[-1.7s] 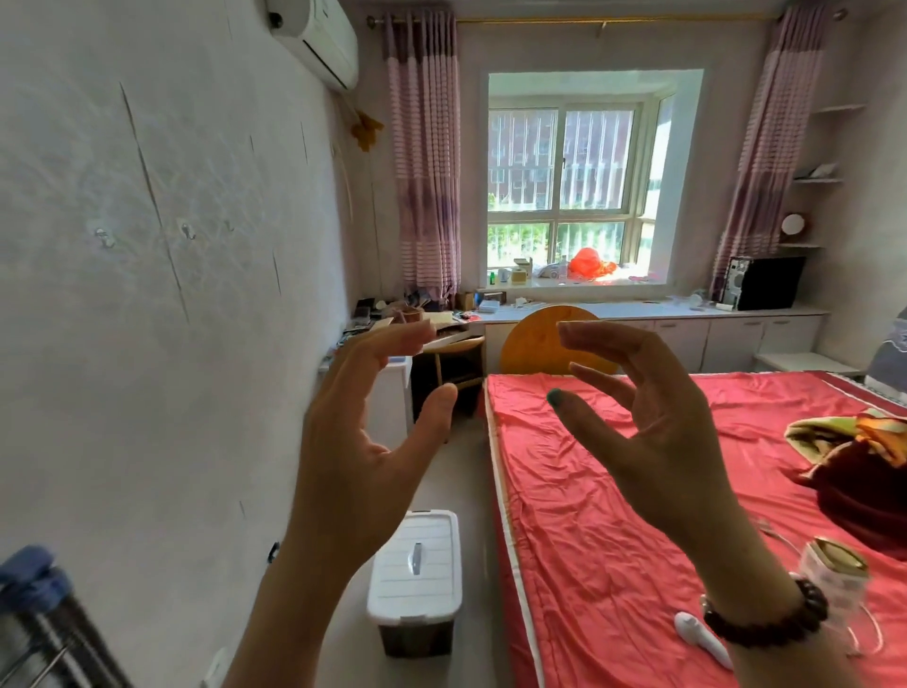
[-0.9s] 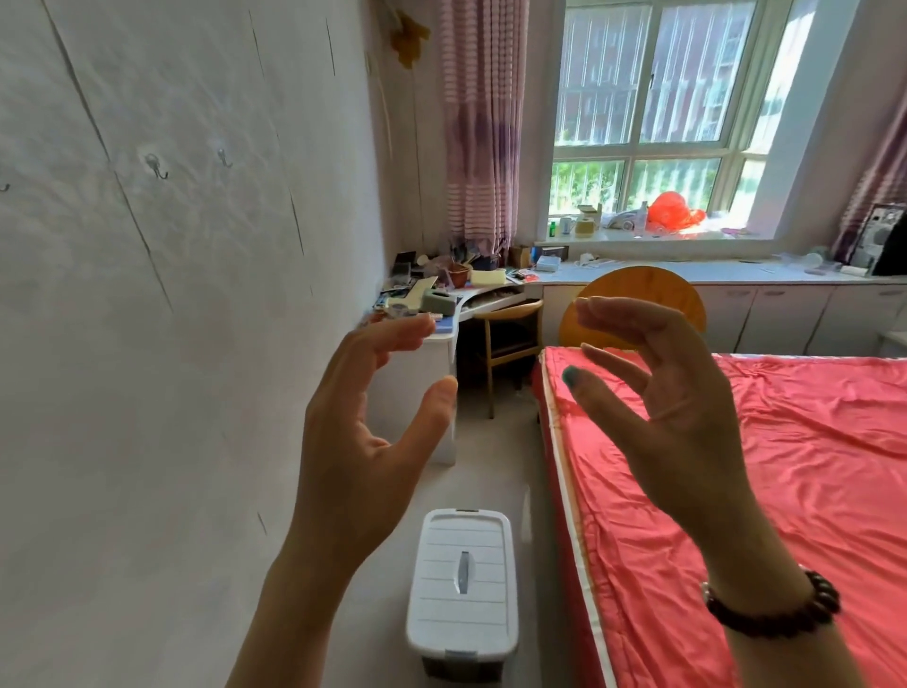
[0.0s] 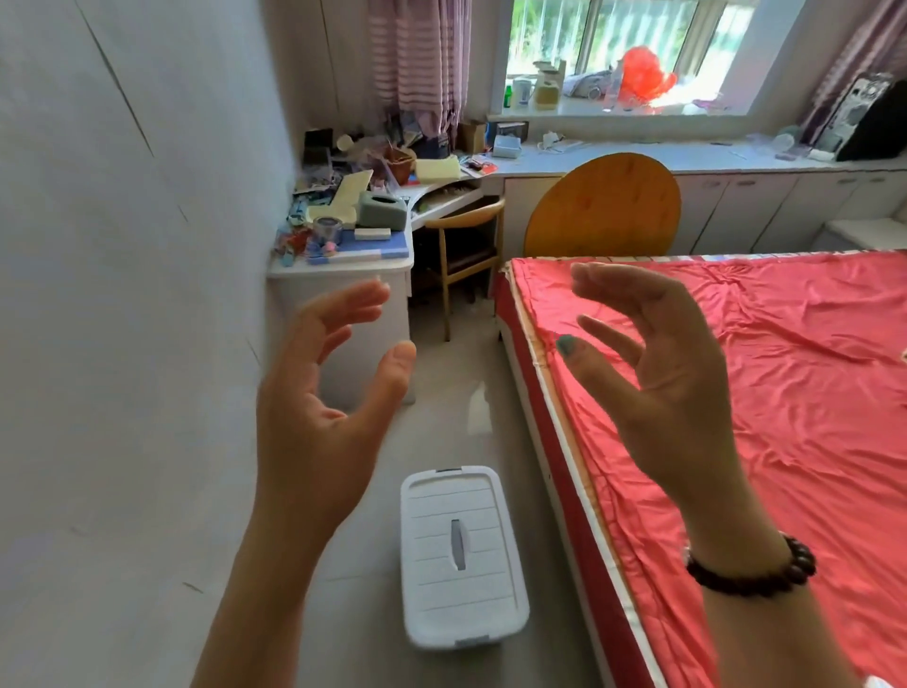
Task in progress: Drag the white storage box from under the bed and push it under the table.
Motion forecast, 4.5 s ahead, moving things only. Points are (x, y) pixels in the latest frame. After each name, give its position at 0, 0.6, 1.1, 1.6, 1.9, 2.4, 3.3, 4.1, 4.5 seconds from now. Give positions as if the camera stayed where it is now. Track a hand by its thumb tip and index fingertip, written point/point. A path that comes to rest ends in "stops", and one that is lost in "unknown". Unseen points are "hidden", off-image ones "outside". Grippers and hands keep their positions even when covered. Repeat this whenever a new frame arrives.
large white-lidded storage box with grey handle: (459, 550) (459, 550) (459, 550) (459, 550) (459, 550) (458, 551) (440, 536) (387, 445) (375, 423)
left hand: (403, 345)/(380, 290) (417, 399)/(408, 381) (426, 469)/(415, 454) (428, 514)/(406, 507) (431, 536)/(406, 527) (424, 556)/(395, 556) (405, 542)/(383, 547) (354, 448)/(329, 453) (344, 426)/(322, 432)
right hand: (562, 343)/(592, 276) (503, 394)/(514, 364) (500, 464)/(511, 444) (497, 512)/(517, 496) (495, 525)/(515, 511) (485, 546)/(512, 532) (468, 537)/(496, 520) (412, 445)/(439, 434) (398, 420)/(424, 412)

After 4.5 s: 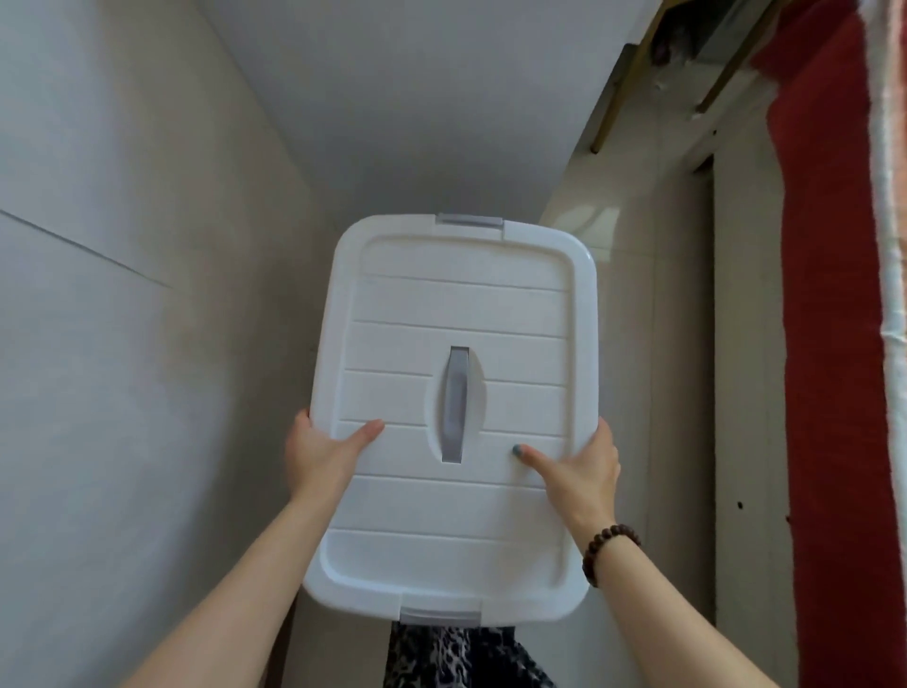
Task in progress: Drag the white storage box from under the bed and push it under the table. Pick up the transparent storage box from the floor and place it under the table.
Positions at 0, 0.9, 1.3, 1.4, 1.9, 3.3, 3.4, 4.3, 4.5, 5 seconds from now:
large white-lidded storage box with grey handle: (455, 410) (412, 360) (414, 362) (414, 362) (441, 355) (441, 355) (441, 355) hidden hidden hidden
left hand: (382, 421)/(332, 413) (361, 370)/(328, 366) (367, 372)/(335, 368) (367, 372)/(336, 369) (381, 336)/(367, 317) unknown
right hand: (516, 443)/(576, 415) (450, 382)/(493, 368) (451, 384)/(497, 369) (452, 383)/(502, 366) (454, 353)/(470, 324) unknown

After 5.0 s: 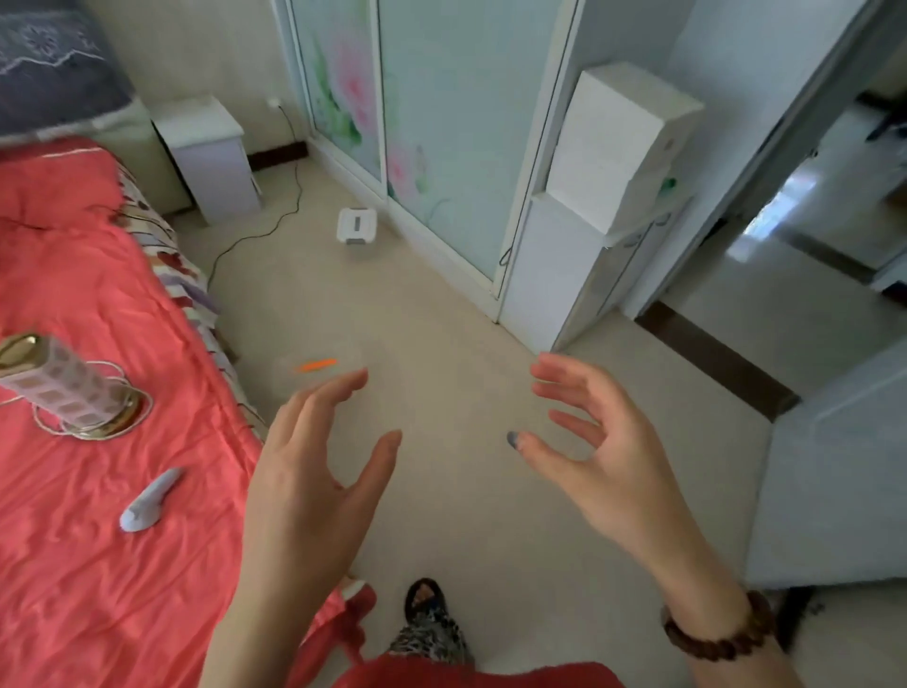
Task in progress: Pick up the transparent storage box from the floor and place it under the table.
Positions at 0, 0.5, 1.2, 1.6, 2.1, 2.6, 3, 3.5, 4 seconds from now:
left hand: (394, 436)/(367, 379) (358, 265)/(335, 231) (283, 145)/(257, 129) (219, 116)/(197, 103) (216, 173)/(200, 162) (265, 271)/(247, 272) (280, 304)/(263, 303) (286, 339)/(265, 341) (299, 361)/(263, 363)
right hand: (512, 440)/(533, 364) (451, 257)/(464, 205) (339, 141)/(336, 103) (275, 116)/(275, 82) (269, 167)/(273, 142) (296, 250)/(319, 241) (312, 287)/(332, 277) (324, 323)/(345, 313) (333, 344)/(359, 338)

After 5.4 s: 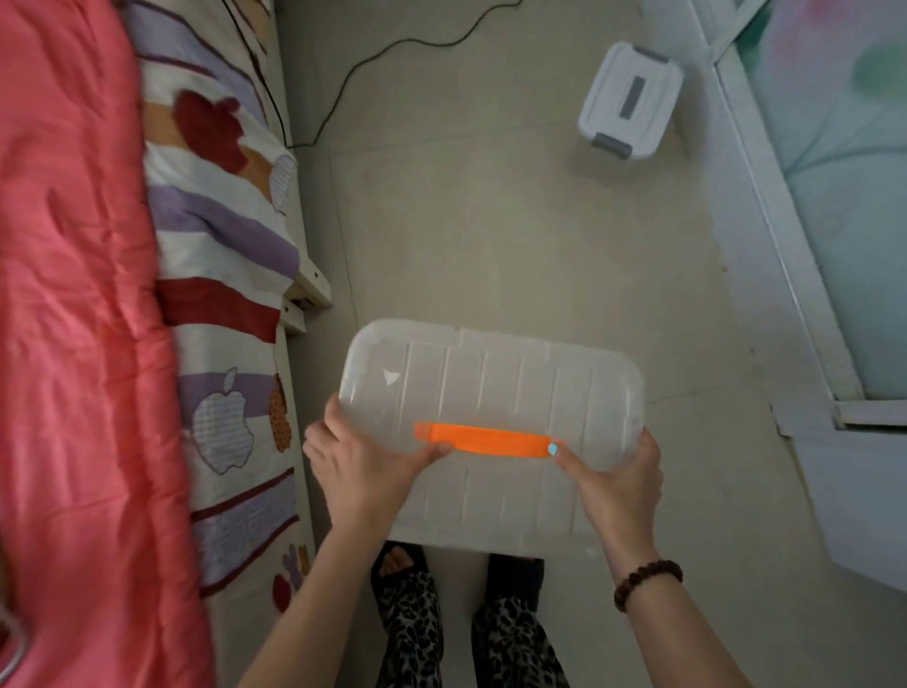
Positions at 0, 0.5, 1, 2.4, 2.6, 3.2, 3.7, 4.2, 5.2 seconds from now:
transparent storage box with orange handle: (486, 440) (590, 437) hidden hidden hidden hidden hidden hidden hidden
left hand: (450, 448)/(336, 398) (510, 489)/(179, 332) unknown
right hand: (548, 445)/(628, 424) (788, 474)/outside unknown

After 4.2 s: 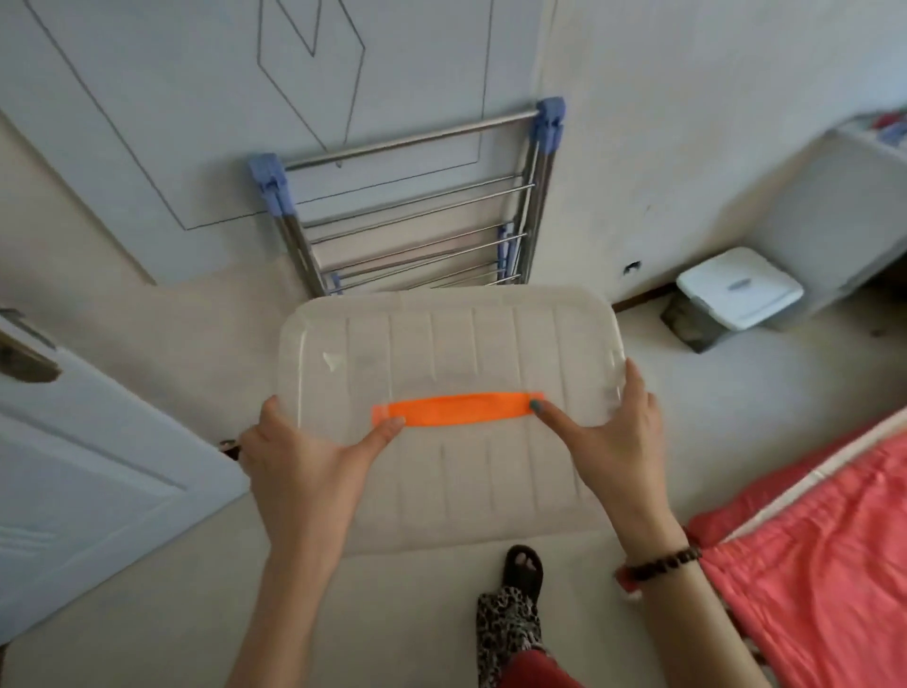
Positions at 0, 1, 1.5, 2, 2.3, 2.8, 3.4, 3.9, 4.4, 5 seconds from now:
transparent storage box with orange handle: (456, 413) (675, 317) (724, 285) (756, 288) (797, 274) (826, 255) (826, 230) (803, 233) (781, 256) (762, 290)
left hand: (396, 422)/(279, 408) (710, 230)/(629, 206) (747, 171)/(687, 142) (795, 169)/(739, 142) (852, 160)/(789, 141) (892, 143)/(828, 126) (890, 120)/(827, 113) (873, 135)/(815, 137) (850, 173)/(810, 183) (811, 215)/(773, 229)
right hand: (533, 396)/(620, 357) (824, 249)/(905, 260) (841, 194)/outside (877, 193)/outside outside outside outside outside (885, 157)/(896, 153) (837, 203)/(846, 197)

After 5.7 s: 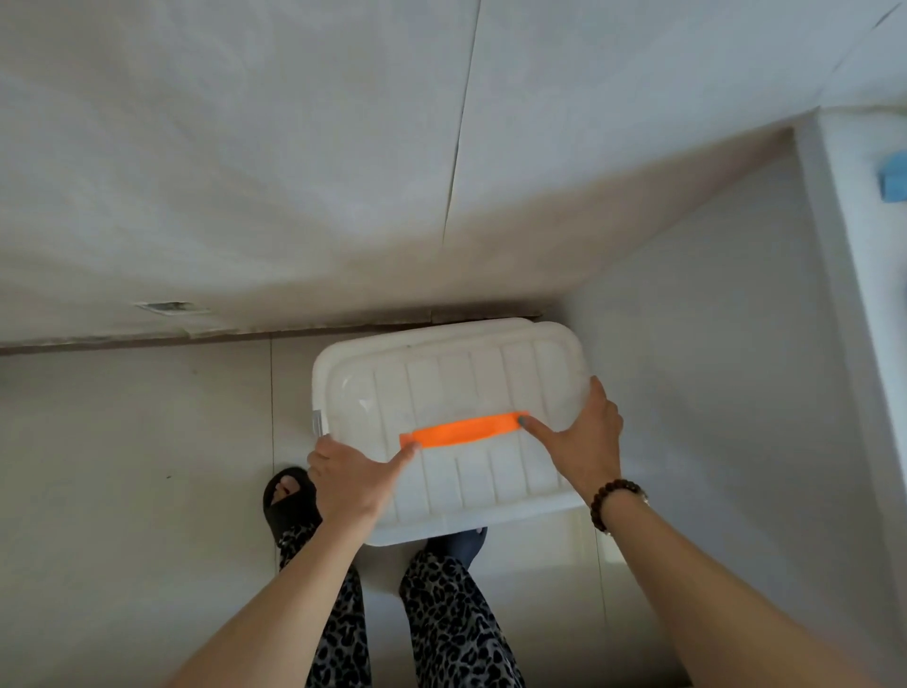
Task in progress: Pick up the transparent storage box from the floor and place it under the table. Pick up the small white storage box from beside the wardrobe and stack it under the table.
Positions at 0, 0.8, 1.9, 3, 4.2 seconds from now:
transparent storage box with orange handle: (462, 431) (452, 423) (435, 391) (435, 391) hidden
left hand: (419, 438)/(325, 438) (411, 417)/(328, 416) (290, 458)/(256, 394) unknown
right hand: (517, 415)/(586, 380) (496, 399)/(560, 371) (405, 434)/(421, 339) unknown

